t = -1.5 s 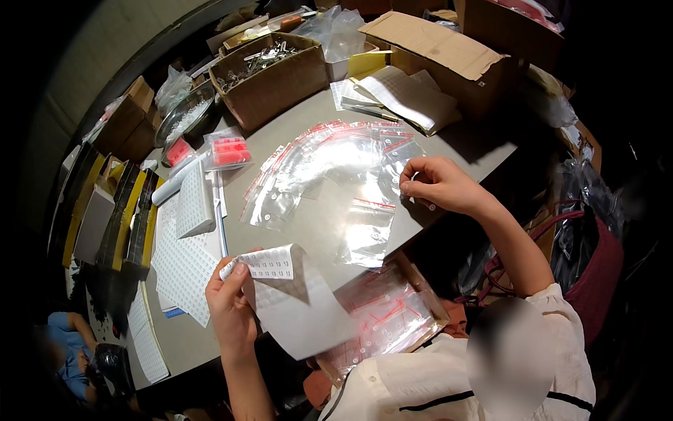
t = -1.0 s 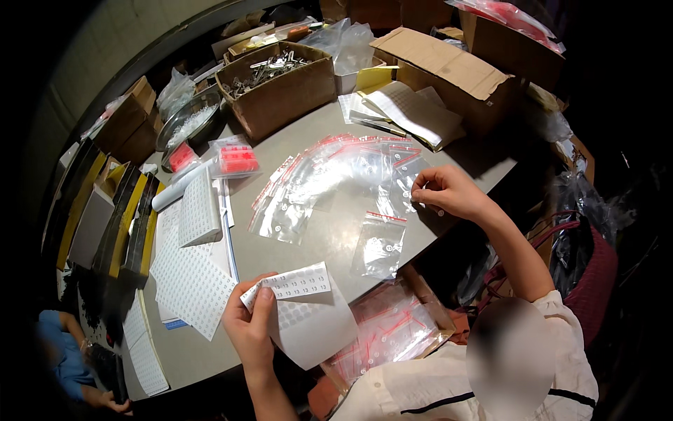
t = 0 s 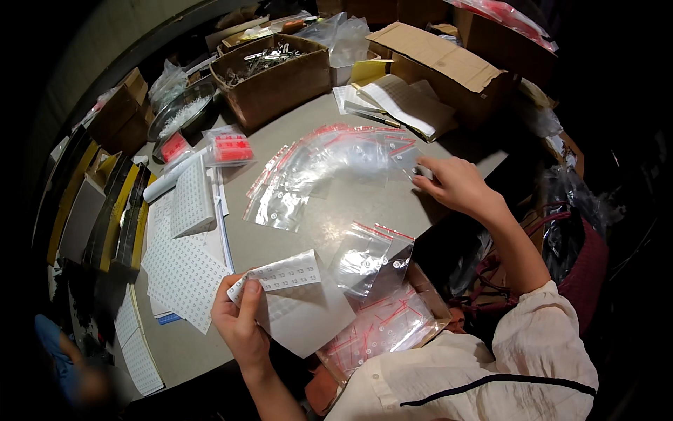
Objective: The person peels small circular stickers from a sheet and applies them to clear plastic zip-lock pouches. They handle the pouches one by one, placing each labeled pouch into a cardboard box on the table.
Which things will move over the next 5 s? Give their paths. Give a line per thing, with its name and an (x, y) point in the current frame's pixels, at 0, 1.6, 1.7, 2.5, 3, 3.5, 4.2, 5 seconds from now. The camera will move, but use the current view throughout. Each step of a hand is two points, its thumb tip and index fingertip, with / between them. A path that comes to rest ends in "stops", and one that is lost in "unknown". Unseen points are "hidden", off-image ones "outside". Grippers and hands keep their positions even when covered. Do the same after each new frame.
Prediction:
white sheet of round stickers: (298, 302) (298, 304) (298, 304) (295, 300) (294, 294) (287, 294) (279, 311) (301, 297)
clear zip-lock pouch: (412, 177) (408, 221) (409, 223) (407, 247) (404, 246) (384, 262) hidden hidden
clear zip-lock pouch: hidden (396, 176) (396, 176) (396, 176) (396, 176) (396, 176) (398, 227) hidden
left hand: (250, 281)/(253, 282) (254, 280)/(256, 282) (253, 280)/(255, 282) (245, 280)/(248, 280) (226, 286)/(227, 279) (217, 288)/(218, 280) (201, 296)/(206, 277) (243, 283)/(253, 270)
right hand: (413, 190)/(421, 178) (404, 217)/(404, 198) (404, 213)/(402, 196) (409, 171)/(410, 147) (418, 262)/(413, 253) (408, 325)/(404, 312) (402, 263)/(392, 232) (387, 264)/(373, 248)

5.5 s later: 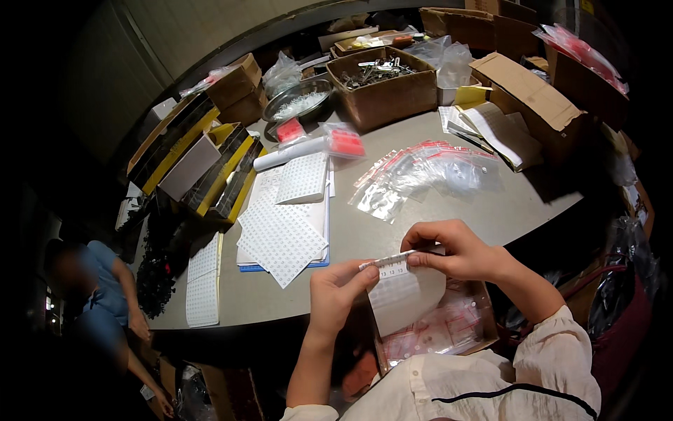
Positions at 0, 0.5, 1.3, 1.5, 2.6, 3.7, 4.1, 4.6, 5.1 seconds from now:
white sheet of round stickers: (405, 289) (414, 288) (412, 273) (412, 270) (398, 258) (374, 286) (341, 311) (363, 312) (407, 307)
clear zip-lock pouch: hidden hidden (467, 174) (475, 175) (442, 228) (442, 228) (442, 259) hidden hidden
clear zip-lock pouch: hidden hidden hidden hidden (467, 200) (444, 232) (428, 237) hidden hidden
left hand: (373, 271)/(376, 264) (388, 250)/(391, 248) (395, 223)/(393, 237) (394, 219)/(393, 234) (374, 204)/(376, 220) (319, 252)/(333, 258) (281, 273)/(296, 274) (316, 291)/(327, 288) (394, 271)/(393, 276)
right hand: (416, 264)/(410, 251) (420, 248)/(410, 237) (485, 174)/(486, 171) (492, 173)/(495, 171) (477, 210)/(490, 192) (475, 199)/(473, 176) (448, 251)/(440, 210) (452, 282)/(438, 259) (410, 272)/(411, 258)

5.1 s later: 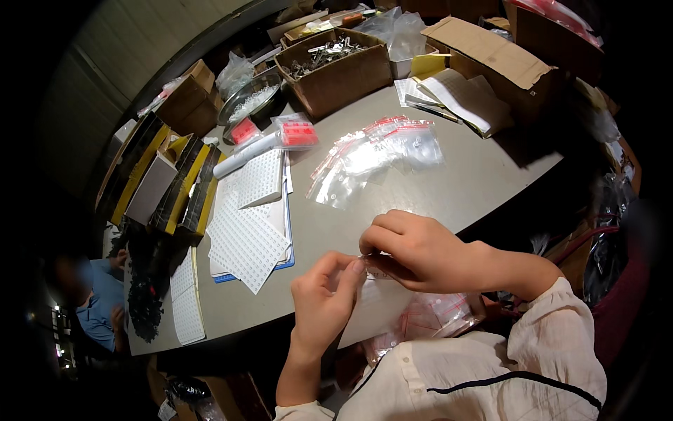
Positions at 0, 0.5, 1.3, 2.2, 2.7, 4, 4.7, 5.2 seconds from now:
white sheet of round stickers: (376, 300) (379, 295) (377, 289) (321, 293) (318, 289) (313, 286) stops
clear zip-lock pouch: hidden hidden hidden (367, 179) (374, 178) (385, 207) (384, 250) (391, 252)
clear zip-lock pouch: hidden hidden hidden hidden hidden (298, 209) (298, 209) (313, 208)
left hand: (357, 264)/(359, 268) (355, 242)/(365, 242) (352, 235)/(359, 235) (265, 279)/(270, 274) (265, 275)/(269, 269) (255, 271)/(259, 265) stops
right hand: (374, 264)/(372, 249) (376, 254)/(374, 246) (374, 252)/(367, 245) (360, 229)/(359, 226) (387, 177)/(393, 173) (382, 197)/(373, 185) (383, 252)/(388, 224) (362, 192)/(343, 185)

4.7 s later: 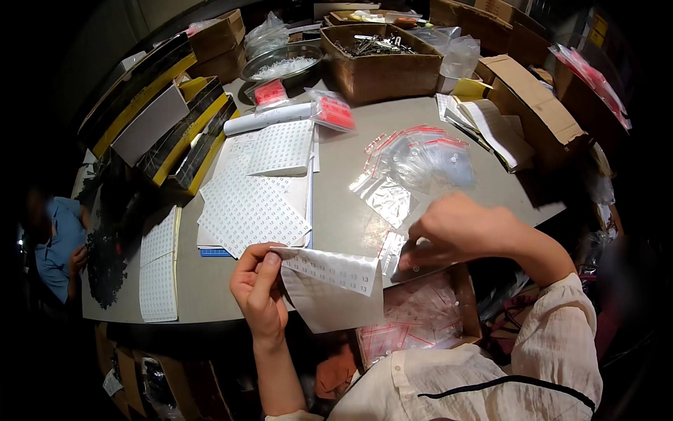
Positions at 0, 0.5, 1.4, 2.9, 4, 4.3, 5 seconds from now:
white sheet of round stickers: (331, 286) (326, 282) (357, 287) (405, 288) (404, 283) (393, 282) (388, 276)
clear zip-lock pouch: (387, 198) (378, 194) (494, 266) hidden hidden hidden hidden
clear zip-lock pouch: hidden hidden hidden hidden (467, 161) (449, 162) (434, 235)
left hand: (269, 255)/(275, 248) (264, 252)/(270, 245) (295, 264)/(299, 254) (386, 276)/(379, 262) (380, 247)/(374, 249) (368, 243)/(363, 246) (355, 241)/(352, 242)
right hand: (410, 257)/(415, 229) (394, 191)/(378, 178) (429, 286)/(407, 240) (438, 277)/(417, 238) (441, 244)/(436, 232) (462, 164)/(462, 162) (450, 201)/(458, 190)

